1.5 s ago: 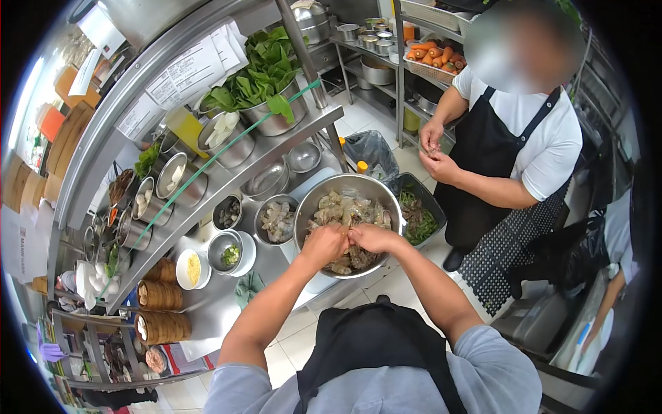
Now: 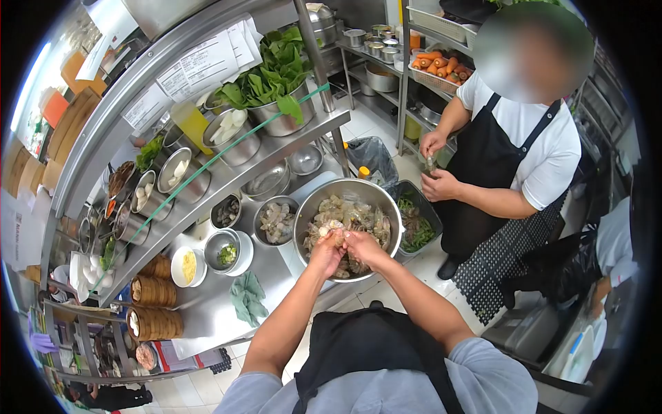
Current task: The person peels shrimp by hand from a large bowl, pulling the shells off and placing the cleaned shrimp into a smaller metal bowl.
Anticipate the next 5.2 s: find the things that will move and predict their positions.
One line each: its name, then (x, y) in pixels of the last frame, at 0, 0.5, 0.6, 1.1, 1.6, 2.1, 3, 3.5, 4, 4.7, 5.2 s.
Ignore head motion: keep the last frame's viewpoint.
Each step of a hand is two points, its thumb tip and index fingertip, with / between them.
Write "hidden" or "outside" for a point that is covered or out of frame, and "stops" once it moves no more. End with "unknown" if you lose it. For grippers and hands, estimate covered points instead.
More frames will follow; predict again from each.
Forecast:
raw shrimp: (333, 230) (334, 223) (334, 223) (331, 226) (331, 227) (343, 230) (325, 248) (341, 238) (336, 247) (339, 247) (279, 220)
left hand: (336, 227)/(340, 229) (337, 227)/(339, 225) (338, 230)/(340, 226) (336, 226)/(338, 227) (339, 230)/(339, 226) (341, 231)/(345, 221) (325, 249)/(326, 243) (335, 231)/(335, 230) (331, 242)/(335, 241) (338, 241)/(336, 245) (277, 209)/(272, 214)
right hand: (347, 229)/(346, 238) (351, 221)/(350, 235) (354, 218)/(351, 231) (346, 227)/(347, 240) (349, 225)/(350, 239) (350, 229)/(351, 240) (362, 222)/(364, 224) (345, 240)/(348, 238) (346, 245)/(344, 242) (344, 245)/(345, 246) (357, 219)/(353, 209)

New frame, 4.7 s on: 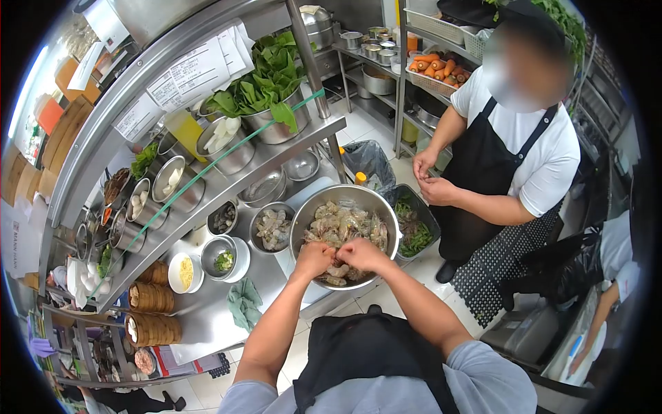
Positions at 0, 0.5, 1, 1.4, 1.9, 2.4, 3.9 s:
raw shrimp: (335, 255) (275, 228) hidden hidden hidden hidden hidden
raw grey shrimp: hidden hidden (342, 224) (347, 232) (370, 181) (351, 234) (359, 237)
left hand: (334, 248)/(333, 253) (272, 217)/(267, 222) (339, 233)/(336, 225) (340, 237)/(344, 235) (372, 176)/(373, 178) (351, 235)/(352, 227) (355, 238)/(359, 230)
right hand: (341, 252)/(342, 253) (354, 226)/(349, 216) (347, 223)/(349, 215) (357, 220)/(361, 240) (348, 234)/(349, 246) (351, 227)/(346, 237) (361, 229)/(361, 236)

